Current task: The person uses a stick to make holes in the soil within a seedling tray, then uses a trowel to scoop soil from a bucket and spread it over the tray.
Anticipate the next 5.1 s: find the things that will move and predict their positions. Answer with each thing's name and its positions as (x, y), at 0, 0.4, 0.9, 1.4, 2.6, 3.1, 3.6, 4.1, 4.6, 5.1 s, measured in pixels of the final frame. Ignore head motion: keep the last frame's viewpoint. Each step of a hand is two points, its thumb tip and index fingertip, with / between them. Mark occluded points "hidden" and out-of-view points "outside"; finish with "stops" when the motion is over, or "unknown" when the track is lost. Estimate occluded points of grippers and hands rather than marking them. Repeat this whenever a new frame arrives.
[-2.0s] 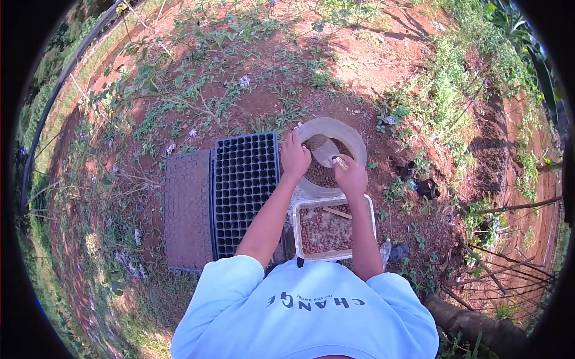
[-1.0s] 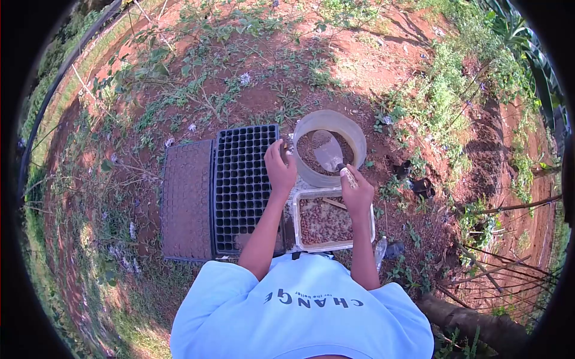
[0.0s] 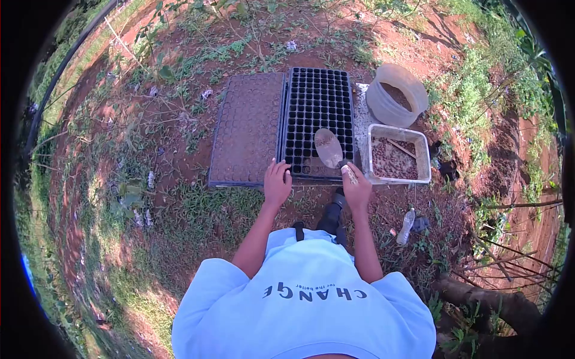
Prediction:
metal trowel with pale handle: (335, 155) (325, 179) (323, 181) (322, 183) (325, 179) (324, 180) (325, 181) (322, 184) (325, 183) (324, 179)
left hand: (287, 173)/(288, 165) (296, 185)/(293, 169) (294, 187)/(294, 169) unknown
right hand: (344, 170)/(350, 163) (329, 196)/(335, 187) (325, 199)/(332, 190) (324, 200)/(330, 191) (328, 195)/(333, 185) (326, 196)/(331, 186) (329, 197)/(333, 188) (328, 198)/(332, 190) (329, 197)/(335, 188) (324, 195)/(332, 186)

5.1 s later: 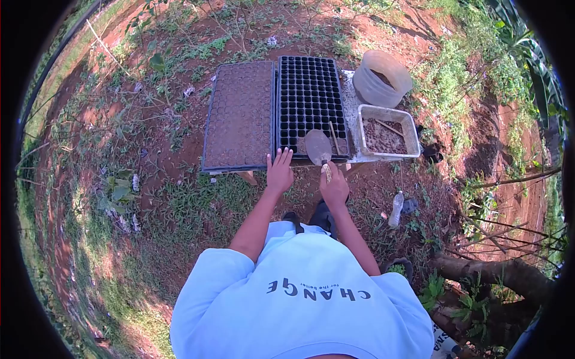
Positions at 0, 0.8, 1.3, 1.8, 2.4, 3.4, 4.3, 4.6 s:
metal trowel with pale handle: (322, 155) (318, 150) (313, 151) (324, 150) (314, 152) (329, 140) (402, 91) (406, 80)
right hand: (323, 171)/(330, 162) (320, 168)/(323, 157) (317, 170)/(320, 159) (324, 167)/(329, 157) (312, 171)/(319, 158) (333, 159)/(339, 148) (413, 102)/(416, 99) (417, 86)/(419, 84)

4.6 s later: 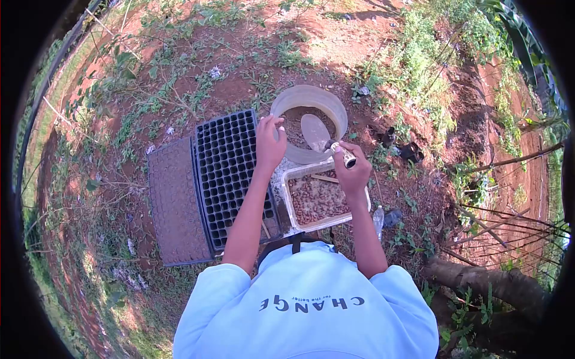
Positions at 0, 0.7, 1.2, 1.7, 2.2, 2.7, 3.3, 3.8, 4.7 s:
metal trowel with pale handle: (323, 141) (319, 131) (315, 131) (315, 131) (317, 136) stops
left hand: (281, 129)/(280, 121) (288, 127)/(282, 111) (289, 128)/(287, 116) (289, 126)/(286, 116) (273, 168)/(270, 157) (252, 214)/(254, 206) (239, 254)/(238, 246) (233, 253)/(230, 245) (226, 253)/(223, 239)
right hand: (338, 149)/(343, 142) (318, 134)/(324, 128) (311, 137)/(320, 129) (308, 138)/(320, 130) (310, 161)/(314, 148) (289, 205)/(289, 197) (266, 237)/(270, 232) (267, 230)/(269, 225) (267, 230)/(268, 223)

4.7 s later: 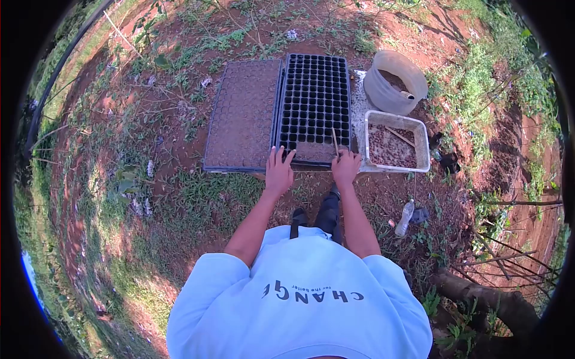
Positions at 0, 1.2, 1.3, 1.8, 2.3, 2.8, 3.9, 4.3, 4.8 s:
thin wooden stick: (335, 144) (325, 143) (325, 143) (323, 144) (319, 145) (315, 144) (307, 162) stops
right hand: (337, 158)/(340, 152) (332, 158)/(332, 152) (332, 158)/(333, 151) (332, 153)/(332, 148) (331, 146)/(331, 143) (327, 144)/(329, 144) (307, 166)/(307, 158) stops

